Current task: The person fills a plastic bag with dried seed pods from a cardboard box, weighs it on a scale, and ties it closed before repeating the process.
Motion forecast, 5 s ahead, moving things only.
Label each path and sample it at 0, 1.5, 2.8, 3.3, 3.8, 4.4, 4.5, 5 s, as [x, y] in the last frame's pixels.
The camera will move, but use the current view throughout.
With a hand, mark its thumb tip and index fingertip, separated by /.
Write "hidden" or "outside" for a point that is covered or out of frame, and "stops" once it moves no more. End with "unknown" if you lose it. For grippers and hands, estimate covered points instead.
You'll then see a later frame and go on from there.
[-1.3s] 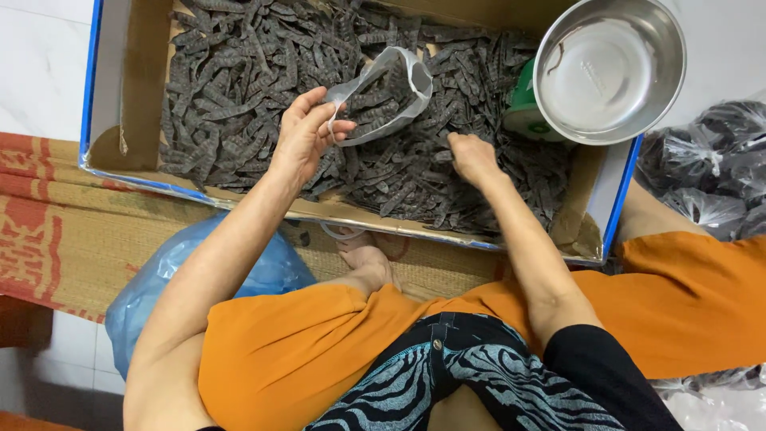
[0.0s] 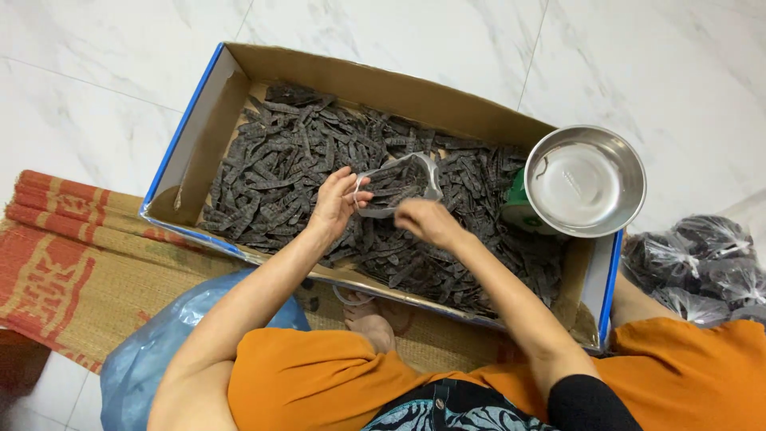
right hand: [399, 225]/[401, 218] [421, 286]/[416, 273] [386, 196]/[390, 180] [369, 196]/[366, 184] [456, 224]/[461, 200] [456, 212]/[452, 208] [468, 214]/[465, 210] [425, 228]/[427, 213]

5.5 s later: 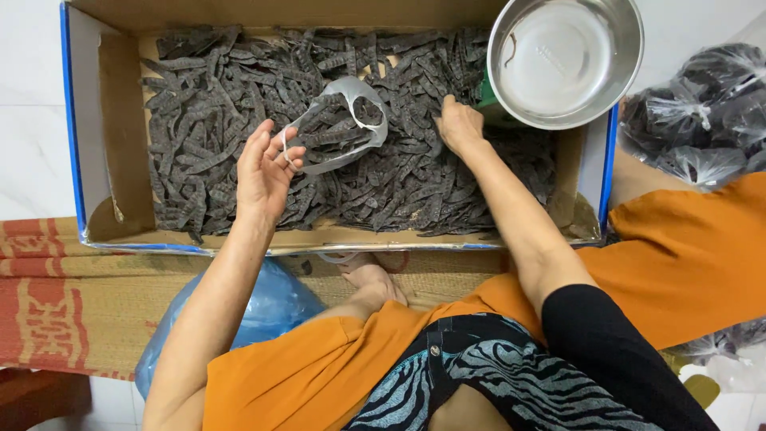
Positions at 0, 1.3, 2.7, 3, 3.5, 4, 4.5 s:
handful of dried seed pods: hidden [451, 111] [332, 110] hidden hidden hidden hidden
left hand: [263, 135]/[268, 120] [275, 125]/[278, 110] [269, 127]/[274, 111] [274, 124]/[280, 108] [262, 122]/[267, 107] stops
right hand: [438, 121]/[451, 110] [463, 134]/[473, 122] [363, 125]/[356, 120] [313, 110]/[315, 111] [414, 113]/[413, 107] [400, 161]/[403, 153] [402, 157]/[398, 152]

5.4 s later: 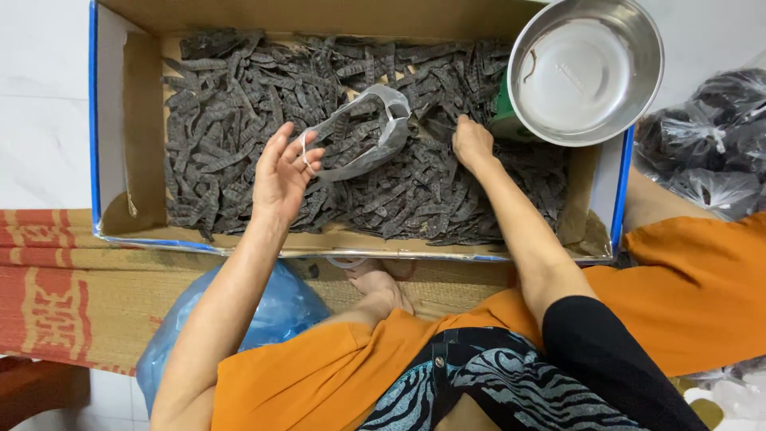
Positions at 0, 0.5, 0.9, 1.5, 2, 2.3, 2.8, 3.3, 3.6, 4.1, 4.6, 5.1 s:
handful of dried seed pods: [444, 123] [395, 116] hidden hidden hidden hidden hidden hidden hidden hidden hidden hidden
handful of dried seed pods: hidden hidden hidden hidden hidden hidden hidden hidden [440, 141] [389, 83] [359, 132] hidden
left hand: [279, 138]/[290, 124] [289, 140]/[296, 124] [285, 144]/[294, 127] [283, 143]/[290, 127] [285, 142]/[293, 125] [284, 142]/[293, 126] [287, 143]/[297, 127] [290, 145]/[302, 131] [291, 144]/[301, 129] [295, 136]/[305, 122] [293, 140]/[298, 125] [294, 143]/[299, 128]
right hand: [460, 132]/[462, 127] [412, 130]/[410, 117] [354, 132]/[345, 121] [411, 117]/[403, 117] [435, 182]/[460, 166] [458, 171]/[461, 163] [426, 153]/[447, 134] [432, 171]/[440, 158] [446, 162]/[456, 151] [384, 114]/[383, 87] [382, 150]/[368, 135] [408, 134]/[419, 123]

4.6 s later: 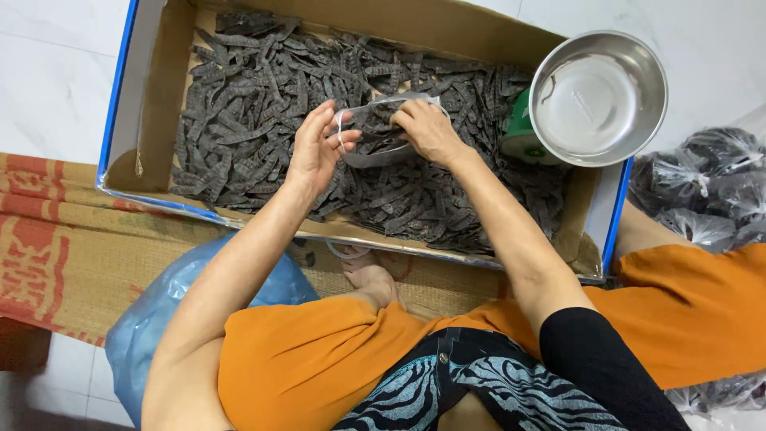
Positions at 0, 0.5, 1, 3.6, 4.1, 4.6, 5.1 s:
clear plastic bag: [383, 131] [389, 130] [376, 131] [621, 100] [606, 111] stops
left hand: [327, 111]/[330, 101] [327, 114]/[329, 104] [405, 160]/[392, 115] [397, 204]/[399, 190] stops
right hand: [404, 138]/[394, 121] [430, 128]/[440, 120] [392, 149]/[388, 142] [676, 85]/[672, 91] [668, 140]/[670, 145] [472, 182]/[481, 178] [473, 170]/[475, 162]

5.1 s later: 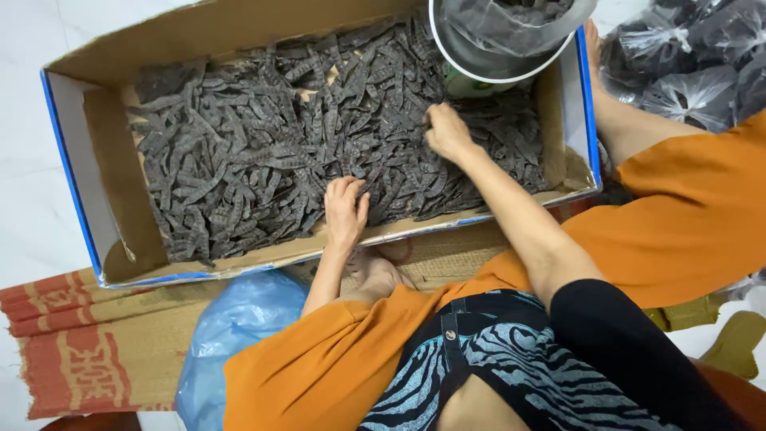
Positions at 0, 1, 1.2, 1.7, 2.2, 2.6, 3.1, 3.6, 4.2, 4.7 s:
clear plastic bag: [507, 24] [507, 24] [507, 24] outside outside outside outside [475, 1] outside outside
handful of dried seed pods: hidden hidden hidden hidden [451, 128] outside outside hidden hidden hidden
left hand: [365, 195]/[361, 182] [359, 192]/[355, 178] [337, 156]/[336, 134] outside outside outside outside outside outside outside
right hand: [433, 128]/[432, 119] [413, 158]/[403, 148] [412, 153]/[406, 149] [407, 178]/[406, 161] [451, 131]/[446, 119] outside outside outside [430, 168]/[439, 150] [536, 33]/[567, 0]

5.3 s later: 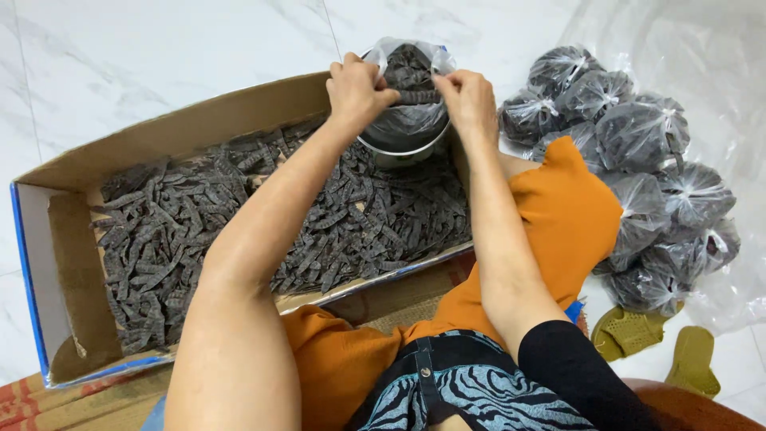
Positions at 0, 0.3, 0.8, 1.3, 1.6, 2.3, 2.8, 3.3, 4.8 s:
clear plastic bag: [408, 86] [409, 90] [412, 85] [413, 80] [415, 82] [403, 92] [410, 91] [395, 94] [345, 252]
left hand: [392, 98]/[377, 92] [388, 104]/[386, 93] [410, 73]/[383, 88] [394, 114]/[387, 89] [388, 107]/[385, 89] [379, 108]/[377, 90] [384, 108]/[377, 90] [336, 50]/[333, 66] [337, 252]/[323, 226]
right hand: [437, 79]/[446, 82] [431, 79]/[439, 80] [454, 73]/[452, 79] [427, 130]/[460, 100] [435, 137]/[453, 121] [413, 76]/[423, 67] [438, 98]/[453, 109] [440, 59]/[437, 63] [326, 243]/[324, 237]

